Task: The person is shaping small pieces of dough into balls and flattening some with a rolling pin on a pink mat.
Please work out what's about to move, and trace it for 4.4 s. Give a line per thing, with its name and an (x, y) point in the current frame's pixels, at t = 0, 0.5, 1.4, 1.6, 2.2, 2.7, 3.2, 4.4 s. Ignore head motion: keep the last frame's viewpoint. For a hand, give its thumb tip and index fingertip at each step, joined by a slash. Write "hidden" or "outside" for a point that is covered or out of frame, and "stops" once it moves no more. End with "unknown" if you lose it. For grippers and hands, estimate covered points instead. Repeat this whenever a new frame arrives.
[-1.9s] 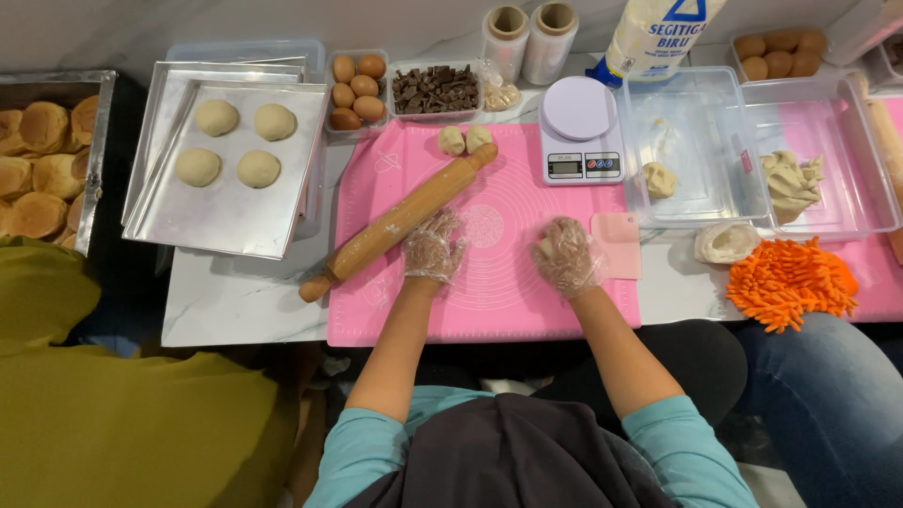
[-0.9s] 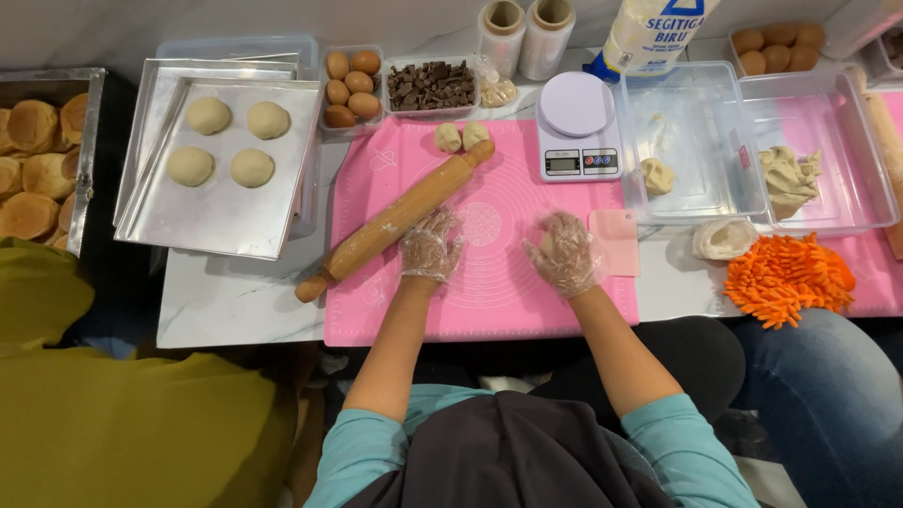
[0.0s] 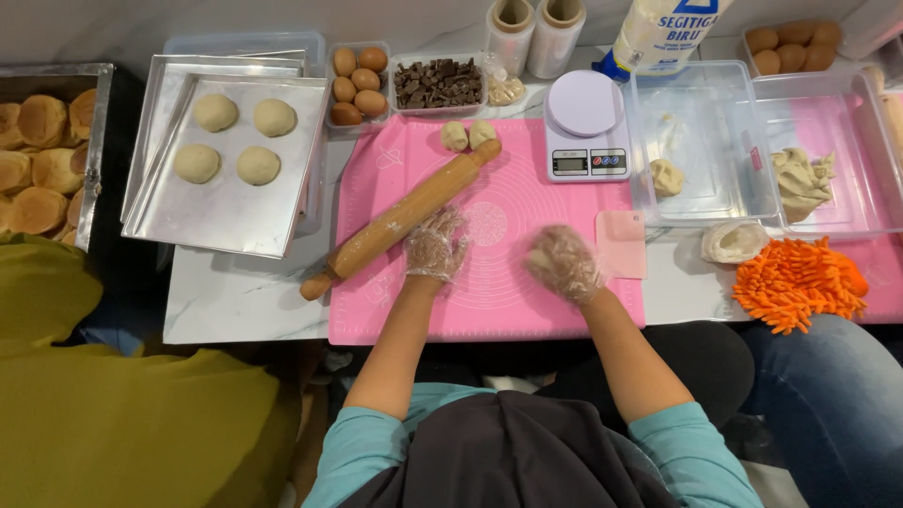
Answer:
smooth round dough ball: (543, 261) (538, 257) (544, 258) (555, 254) (543, 264) (545, 257) (543, 265) (536, 242)
left hand: (464, 240)/(462, 219) (464, 240)/(461, 220) (463, 240)/(461, 220) (464, 241)/(462, 221) (463, 240)/(462, 221) (464, 240)/(462, 220) (464, 240)/(461, 219) (499, 279)/(506, 216)
right hand: (525, 257)/(527, 251) (508, 261)/(504, 242) (527, 245)/(523, 238) (530, 254)/(547, 236) (525, 274)/(534, 251) (524, 249)/(527, 246) (525, 274)/(529, 250) (513, 272)/(562, 228)

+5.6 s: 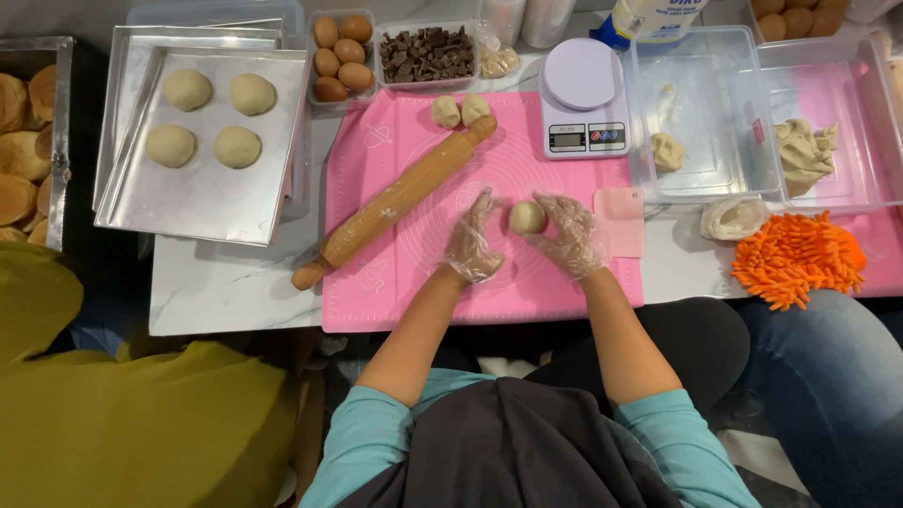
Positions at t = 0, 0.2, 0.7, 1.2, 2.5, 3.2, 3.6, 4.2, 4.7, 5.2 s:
smooth round dough ball: (526, 219) (522, 223) (520, 228) (526, 226) (527, 233) (531, 221) (520, 229) (521, 235) (526, 233) (538, 247)
left hand: (496, 255)/(488, 187) (511, 271)/(507, 194) (488, 251)/(486, 201) (492, 247)/(503, 217) (486, 234)/(497, 209) (550, 247)/(533, 196) (543, 260)/(524, 212) (542, 266)/(525, 214) (535, 274)/(522, 205) (510, 237)/(526, 217)
right hand: (520, 240)/(530, 196) (505, 241)/(518, 196) (504, 249)/(547, 195) (506, 241)/(527, 207) (513, 245)/(527, 220) (545, 208)/(537, 197) (537, 211)/(519, 208) (538, 210)/(510, 220) (541, 208)/(517, 216) (522, 276)/(528, 232)

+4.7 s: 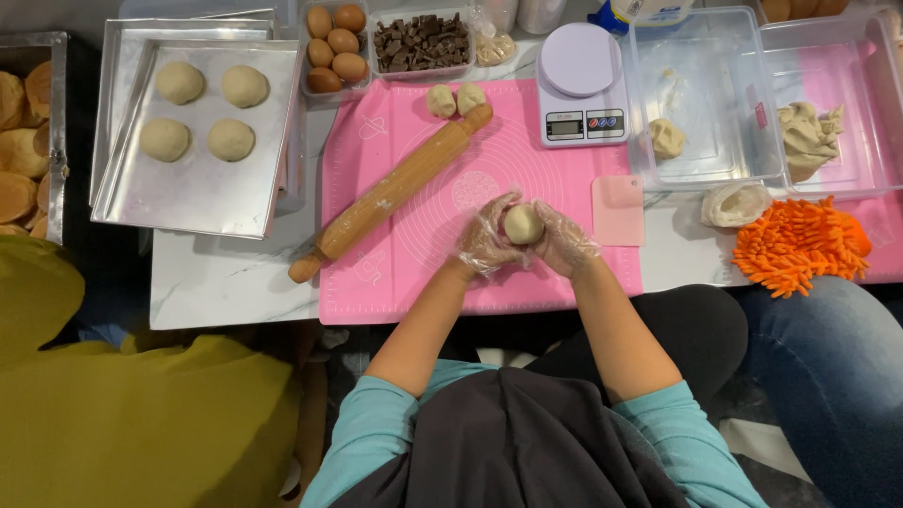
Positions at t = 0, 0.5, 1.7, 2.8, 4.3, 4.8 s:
smooth round dough ball: (522, 224) (533, 238) (511, 208) (507, 207) (517, 226) (515, 229)
left hand: (532, 266)/(518, 196) (506, 229)/(522, 208) (513, 226)/(500, 186) (511, 229)/(498, 186) (534, 254)/(520, 203) (535, 261)/(525, 211)
right hand: (536, 199)/(512, 207) (517, 268)/(524, 223) (511, 225)/(524, 190) (512, 220)/(528, 191) (556, 193)/(512, 207) (508, 220)/(507, 210)

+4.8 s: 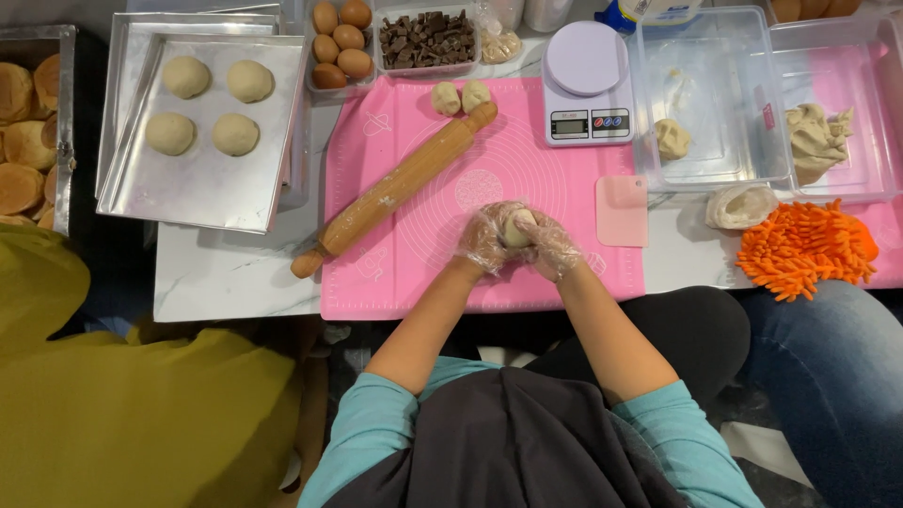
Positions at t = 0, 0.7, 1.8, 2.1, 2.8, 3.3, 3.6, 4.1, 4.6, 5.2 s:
smooth round dough ball: (518, 227) (539, 216) (526, 213) (566, 194) (515, 194) (479, 190) (478, 192) (473, 191) (330, 162) (163, 184)
metal baking tray with dough balls: (205, 133) (205, 133) (194, 144) (236, 134) (549, 202) (552, 211) (552, 211) (542, 206) (409, 144) (215, 130)
left hand: (538, 260)/(528, 209) (453, 216)/(410, 181) (253, 256)/(175, 209) (214, 184)/(193, 207) (484, 209)/(465, 197) (481, 231)/(478, 213) (480, 227)/(479, 212) (472, 227)/(466, 211) (343, 204)/(325, 199) (216, 187)/(213, 194)
right hand: (511, 218)/(510, 208) (539, 201)/(534, 192) (537, 195)/(519, 189) (581, 177)/(566, 169) (502, 210)/(513, 165) (476, 215)/(489, 159) (470, 215)/(481, 163) (575, 161)/(594, 130) (646, 165)/(654, 152) (554, 197)/(559, 182)

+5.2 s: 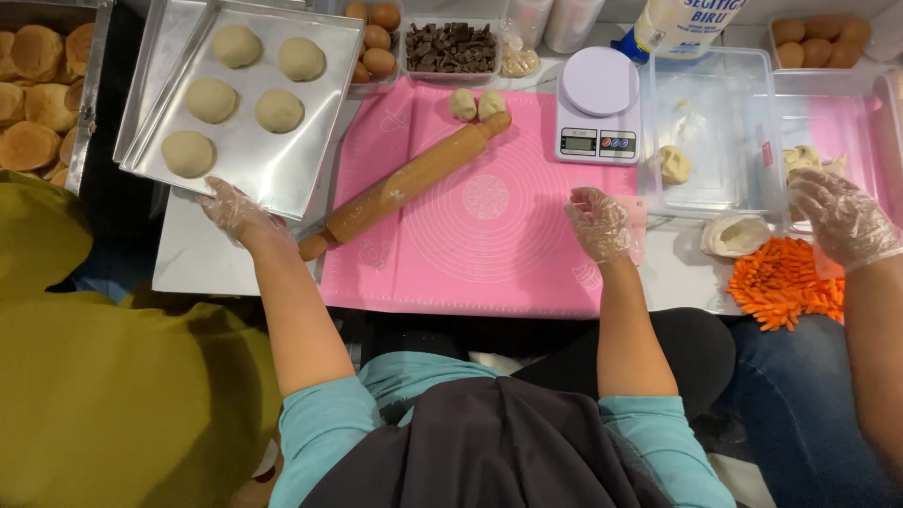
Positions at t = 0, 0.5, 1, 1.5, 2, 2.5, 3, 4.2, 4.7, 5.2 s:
small lumpy dough piece: (463, 104) (463, 104) (463, 104) (470, 103) (477, 93) (485, 162) (561, 207) hidden hidden (548, 226)
left hand: (238, 163)/(233, 170) (213, 176)/(223, 177) (248, 245)/(240, 245) (508, 116)/(476, 81) (508, 114)/(485, 71) (504, 158)/(504, 143) (516, 228)/(526, 213) (481, 208)/(489, 189) stops
right hand: (566, 208)/(572, 195) (546, 211)/(555, 195) (542, 203)/(554, 177) (554, 196)/(562, 174) (556, 195)/(563, 174) (555, 193)/(560, 175) (531, 201)/(540, 188) (493, 252)/(500, 236) (517, 222)/(514, 204) (535, 207)/(538, 236)

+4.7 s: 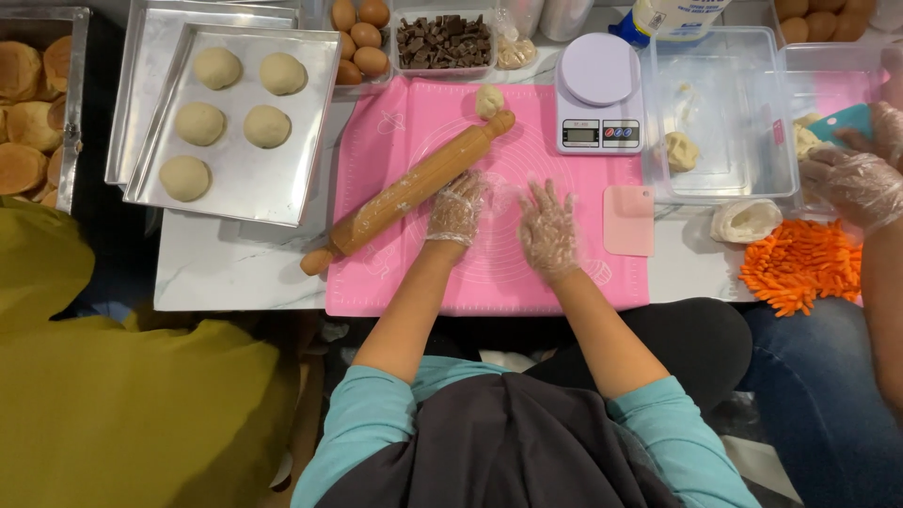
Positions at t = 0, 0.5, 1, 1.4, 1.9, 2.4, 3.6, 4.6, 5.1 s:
right hand: (516, 219)/(513, 201) (534, 203)/(539, 232) (488, 199)/(502, 165) (508, 218)/(539, 176) (512, 208)/(548, 169) (523, 207)/(557, 168) (472, 206)/(501, 160) (494, 195)/(521, 156) (466, 207)/(483, 155)

